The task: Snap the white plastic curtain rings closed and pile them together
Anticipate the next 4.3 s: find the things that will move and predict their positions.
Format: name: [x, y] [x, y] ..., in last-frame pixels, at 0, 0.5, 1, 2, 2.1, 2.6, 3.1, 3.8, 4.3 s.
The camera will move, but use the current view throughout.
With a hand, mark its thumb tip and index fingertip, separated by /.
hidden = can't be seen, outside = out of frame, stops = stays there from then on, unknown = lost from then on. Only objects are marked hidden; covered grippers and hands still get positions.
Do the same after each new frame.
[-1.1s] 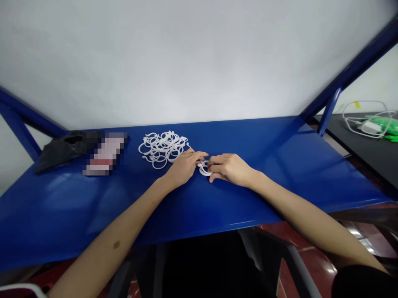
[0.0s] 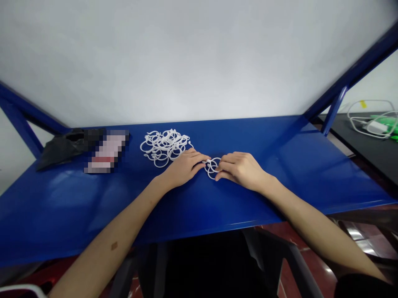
tangled white curtain rings: [213, 168] [211, 168] [209, 164] [209, 167] [209, 165] [212, 161] [175, 144] hidden hidden
left hand: [206, 164]/[211, 162] [208, 164]/[209, 166] [204, 161]/[208, 159] [204, 171]/[205, 178] [207, 173]/[207, 176] [208, 164]/[205, 169] [177, 144]/[176, 142] [177, 145]/[169, 130] [194, 156]/[189, 135]
right hand: [214, 176]/[218, 172] [211, 179]/[215, 176] [211, 171]/[213, 171] [215, 171]/[215, 173] [214, 171]/[215, 172] [212, 164]/[216, 169] [215, 161]/[209, 149] [217, 161]/[213, 154] [215, 162]/[212, 155]

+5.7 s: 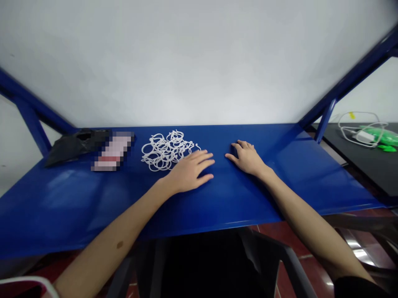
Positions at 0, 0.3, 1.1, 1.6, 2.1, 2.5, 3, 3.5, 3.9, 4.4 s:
white plastic curtain ring: [195, 150] [195, 150] [196, 149] [211, 156] [212, 159] [213, 164] [212, 171] [238, 151] [243, 147] [243, 147]
white plastic curtain ring: hidden hidden hidden hidden hidden hidden [187, 153] [187, 153] [205, 158] [212, 159]
left hand: [212, 175]/[214, 162] [213, 178]/[216, 168] [197, 157]/[197, 153] [207, 164]/[209, 164] [205, 158]/[205, 155] [207, 161]/[207, 164] [205, 166]/[206, 172] [193, 155]/[189, 154] [206, 163]/[205, 164] [204, 157]/[204, 154]
right hand: [227, 154]/[232, 144] [227, 154]/[233, 144] [227, 155]/[232, 145] [217, 157]/[214, 156] [216, 161]/[214, 158] [215, 162]/[212, 164] [214, 174]/[210, 175] [239, 146]/[235, 146] [214, 158]/[213, 154] [216, 162]/[212, 157]

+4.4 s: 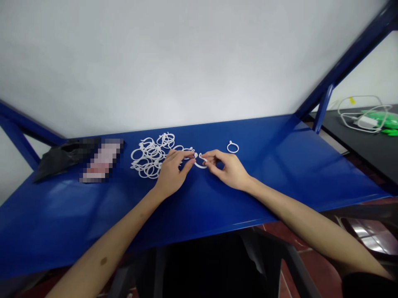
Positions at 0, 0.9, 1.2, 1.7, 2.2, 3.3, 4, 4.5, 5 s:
white plastic curtain ring: [201, 161] [200, 172] [214, 150] [233, 145] stops
white plastic curtain ring: [188, 153] [188, 153] [187, 153] [194, 157] [203, 162] [223, 151] [228, 147] stops
white plastic curtain ring: [178, 151] [178, 151] [178, 151] [178, 151] [178, 151] [185, 156] [200, 160] [200, 167] [200, 168]
left hand: [195, 159]/[195, 155] [199, 167]/[200, 171] [194, 161]/[192, 153] [191, 157]/[191, 158] [198, 162]/[199, 164] [193, 163]/[189, 155] [194, 158]/[196, 157] [197, 165]/[197, 166] [196, 164]/[198, 163]
right hand: [207, 163]/[202, 158] [206, 169]/[209, 171] [217, 146]/[215, 145] [226, 141]/[223, 137] [207, 160]/[207, 157] [221, 143]/[218, 146] [206, 163]/[203, 157] [206, 165]/[201, 166] [203, 169]/[198, 168]

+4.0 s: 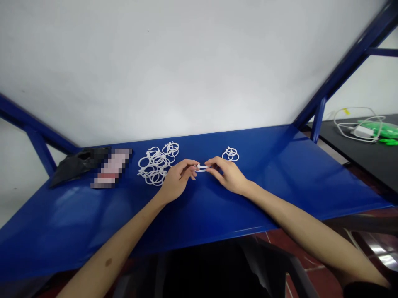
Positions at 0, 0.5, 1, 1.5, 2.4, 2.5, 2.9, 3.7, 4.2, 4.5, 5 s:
white plastic curtain ring: [201, 168] [201, 174] [201, 175] [228, 154] [227, 155] [227, 155] [226, 156] [226, 156] hidden hidden hidden
white plastic curtain ring: hidden hidden hidden hidden [175, 169] [175, 168] [197, 175] [199, 176] [225, 154] [218, 163] [218, 163]
white plastic curtain ring: hidden hidden hidden hidden hidden hidden hidden hidden [182, 170] [189, 171] [200, 169]
left hand: [196, 166]/[198, 165] [198, 172]/[199, 173] [198, 171]/[200, 171] [187, 174]/[185, 166] [185, 165]/[181, 163] [184, 161]/[181, 159] [200, 170]/[192, 169] [201, 172]/[200, 175] [187, 169]/[188, 168] [194, 167]/[193, 164] [197, 167]/[195, 164]
right hand: [207, 170]/[205, 165] [207, 173]/[203, 173] [204, 177]/[200, 176] [229, 148]/[228, 143] [214, 161]/[211, 155] [211, 165]/[208, 159] [201, 175]/[200, 168] [206, 176]/[202, 177] [229, 148]/[229, 144] [214, 161]/[212, 154] [207, 170]/[203, 164]

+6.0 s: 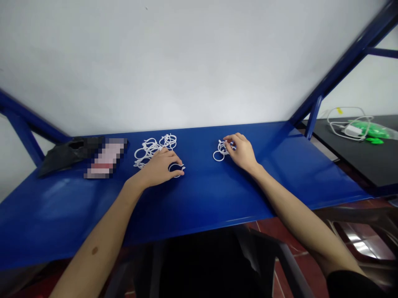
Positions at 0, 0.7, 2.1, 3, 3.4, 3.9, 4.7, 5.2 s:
white plastic curtain ring: [176, 170] [197, 166] [221, 150] [218, 150] [218, 150] hidden hidden hidden
white plastic curtain ring: hidden hidden hidden hidden hidden hidden [179, 153] [202, 161]
left hand: [185, 172]/[182, 167] [198, 164]/[193, 163] [171, 154]/[172, 154] [198, 163]/[193, 161] [196, 165]/[197, 169] [196, 163]/[196, 161] [181, 156]/[181, 158] [198, 168]/[202, 168]
right hand: [226, 143]/[223, 141] [201, 168]/[204, 164] [223, 145]/[222, 145] [205, 165]/[203, 160] [205, 170]/[202, 172] [206, 160]/[202, 160] [209, 158]/[206, 154] [206, 161]/[206, 159]

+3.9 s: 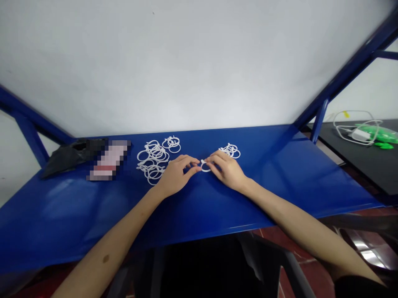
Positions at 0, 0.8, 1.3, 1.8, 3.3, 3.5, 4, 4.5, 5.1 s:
white plastic curtain ring: hidden [181, 156] [205, 164] [205, 166] [203, 167] [203, 167] [203, 167] [204, 173] [222, 151]
left hand: [199, 166]/[199, 164] [184, 158]/[184, 160] [202, 172]/[205, 172] [199, 165]/[198, 164] [199, 166]/[201, 165] [199, 166]/[202, 165] [199, 166]/[202, 166] [201, 169]/[207, 171] [185, 154]/[182, 149]
right hand: [209, 163]/[205, 163] [212, 161]/[209, 157] [209, 164]/[210, 163] [209, 166]/[208, 162] [207, 170]/[206, 167] [207, 170]/[205, 167] [206, 170]/[205, 167] [210, 173]/[208, 179] [226, 147]/[223, 146]

